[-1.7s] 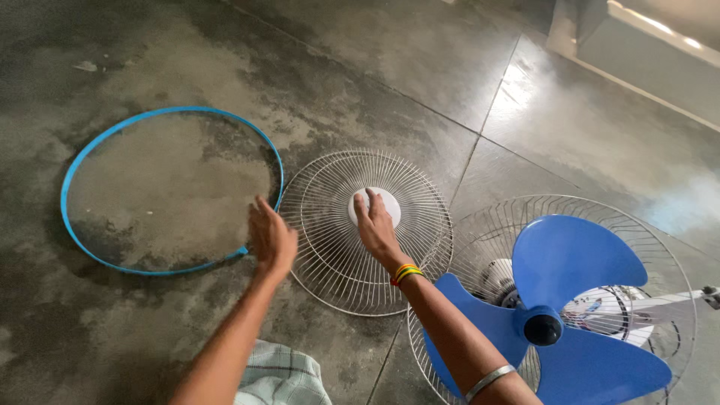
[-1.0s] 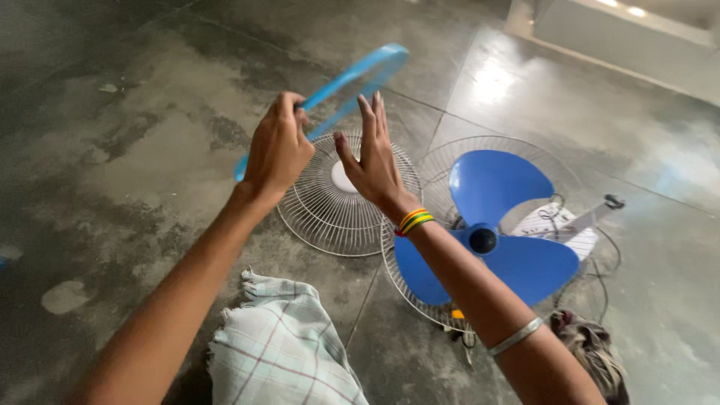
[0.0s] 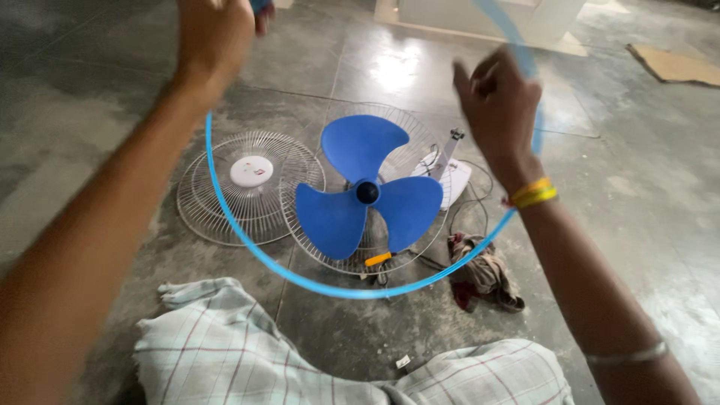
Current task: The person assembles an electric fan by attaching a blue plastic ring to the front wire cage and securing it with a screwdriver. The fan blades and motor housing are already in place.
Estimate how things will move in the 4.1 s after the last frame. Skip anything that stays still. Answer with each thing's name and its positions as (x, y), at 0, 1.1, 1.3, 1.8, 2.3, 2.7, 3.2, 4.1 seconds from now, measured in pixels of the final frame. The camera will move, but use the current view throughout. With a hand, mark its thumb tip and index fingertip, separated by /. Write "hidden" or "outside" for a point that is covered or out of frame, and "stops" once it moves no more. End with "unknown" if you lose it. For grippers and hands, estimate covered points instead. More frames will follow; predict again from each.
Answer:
right hand: (464, 60)/(485, 67) (481, 221)/(478, 216) (480, 223)/(476, 213) (473, 228)/(472, 219) (478, 236)/(479, 227) (483, 255)/(484, 246) (476, 285)/(482, 280) (469, 319)/(471, 313)

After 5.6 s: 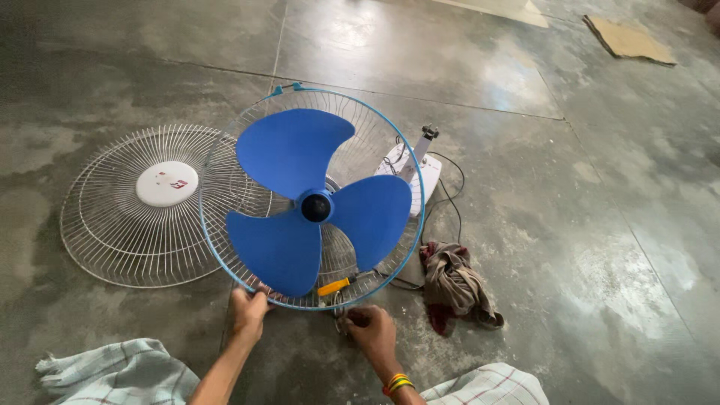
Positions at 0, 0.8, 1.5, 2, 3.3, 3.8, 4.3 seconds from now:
blue plastic ring: (313, 198) (323, 209) (331, 201) (320, 214) (332, 202) stops
electric fan with blue blades: (316, 207) (341, 215) (339, 214) (333, 221) (342, 214) stops
black power cord: (456, 216) (483, 202) stops
left hand: (264, 290)/(266, 282) (260, 276)/(256, 275) (262, 279)/(256, 280) (230, 256)/(223, 251) (237, 263)/(226, 254) (238, 262)/(225, 254) (232, 253)/(220, 238)
right hand: (345, 320)/(353, 312) (386, 289)/(400, 279) (393, 290)/(396, 282) (400, 280)/(404, 271) (407, 283)/(413, 273) (409, 280)/(414, 269) (413, 274)/(416, 262)

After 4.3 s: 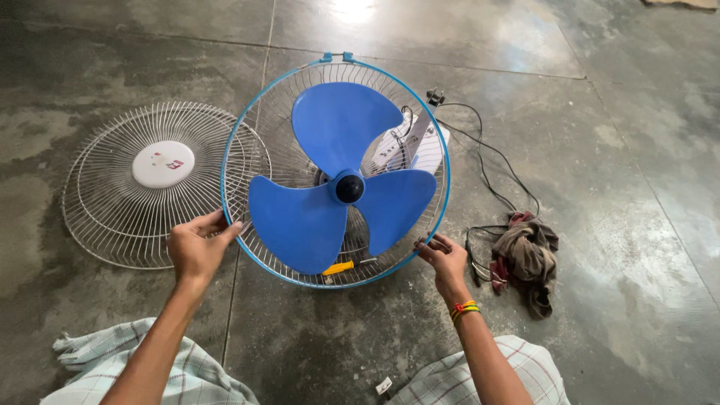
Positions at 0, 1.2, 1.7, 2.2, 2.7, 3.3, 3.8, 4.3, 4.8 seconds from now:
blue plastic ring: (335, 173) (333, 172) (333, 176) (325, 178) (324, 180) (325, 181) (327, 182) (318, 198) (324, 199)
electric fan with blue blades: (350, 188) (350, 188) (350, 188) (333, 186) (322, 183) (319, 186) (322, 185) (320, 193) (313, 196)
left hand: (235, 225)/(222, 210) (227, 157)/(220, 145) (227, 157)/(221, 147) (222, 149)/(215, 139) (312, 63)/(298, 51) (317, 76)/(294, 55) (228, 120)/(225, 117) (392, 89)/(347, 65) (343, 75)/(326, 39)
right hand: (422, 244)/(426, 232) (442, 182)/(441, 178) (441, 175)/(439, 167) (437, 184)/(435, 176) (430, 200)/(428, 196) (426, 218)/(427, 220) (423, 224)/(424, 219) (404, 253)/(406, 249) (417, 242)/(423, 235)

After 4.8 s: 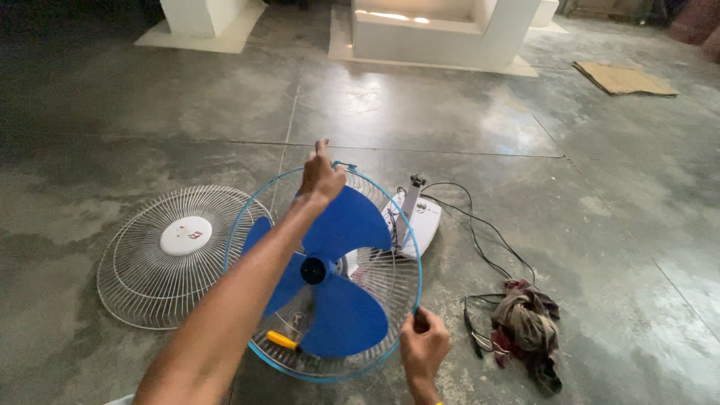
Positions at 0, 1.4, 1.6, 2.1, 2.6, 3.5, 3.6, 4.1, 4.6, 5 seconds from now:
blue plastic ring: (323, 272) (432, 257) (387, 280) (342, 276) (352, 267) (345, 265) (344, 272) (343, 266) stops
electric fan with blue blades: (315, 270) (356, 270) stops
left hand: (338, 168)/(324, 143) (290, 173)/(298, 184) (272, 182)/(276, 190) (259, 212)/(255, 200) (268, 222)/(258, 216) (263, 223)/(253, 219) (262, 224)/(253, 220) (261, 222)/(251, 219) (260, 223)/(250, 222) (262, 231)/(249, 226)
right hand: (410, 311)/(416, 304) (405, 263)/(365, 271) (547, 238)/(465, 237) (462, 263)/(456, 260) (468, 248)/(461, 243) (452, 236)/(448, 234) stops

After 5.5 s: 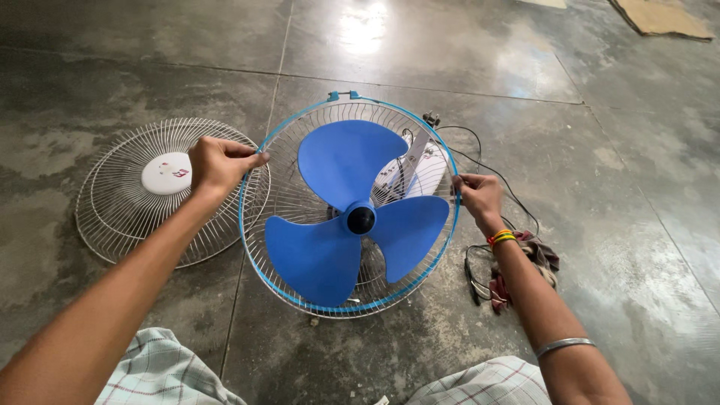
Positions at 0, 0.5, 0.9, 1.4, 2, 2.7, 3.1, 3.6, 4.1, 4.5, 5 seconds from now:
blue plastic ring: (350, 204) (348, 206) (350, 212) (349, 205) (365, 218) (355, 208) (356, 207) stops
electric fan with blue blades: (360, 219) (360, 219) (360, 219) (360, 219) (360, 219) (360, 219) (365, 217) (366, 217) (373, 213) stops
left hand: (265, 159)/(254, 156) (260, 156)/(251, 165) (258, 152)/(254, 163) (247, 158)/(249, 168) (280, 277)/(274, 260) (302, 305)/(300, 290) (313, 306)/(320, 283) (328, 315)/(326, 296) (311, 300)/(320, 283) (300, 303)/(293, 273) (333, 327)/(339, 311)
right hand: (455, 177)/(455, 176) (454, 178)/(453, 175) (452, 180)/(454, 177) (454, 189)/(456, 182) (457, 193)/(456, 186) (458, 192)/(456, 183) (458, 195)/(456, 183) (458, 195)/(458, 186) (459, 198)/(456, 191) stops

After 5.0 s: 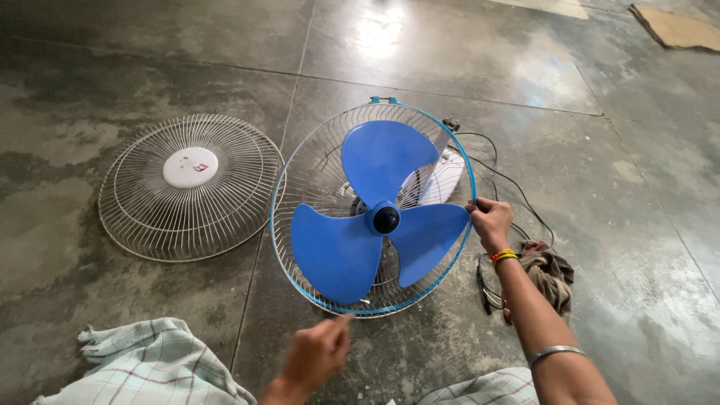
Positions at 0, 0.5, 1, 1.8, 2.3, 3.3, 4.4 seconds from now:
blue plastic ring: (372, 208) (368, 208) (370, 206) (365, 212) (354, 224) (351, 275) (345, 282)
electric fan with blue blades: (385, 219) (379, 219) (380, 217) (374, 216) (358, 229) (331, 275) (331, 281)
yellow-handled screwdriver: (364, 300) (386, 299) (410, 297) (243, 192) (236, 168) (262, 162) (412, 190)
left hand: (341, 330)/(348, 314) (360, 310)/(362, 315) (405, 303)/(400, 300) (277, 156)/(281, 161) (259, 163)/(252, 172) (285, 160)/(282, 156) (441, 196)/(416, 198)
right hand: (472, 207)/(471, 200) (472, 203)/(472, 200) (474, 203)/(470, 201) (467, 198)/(469, 191) (466, 215)/(470, 216) (441, 343)/(451, 330) (445, 329)/(454, 314)

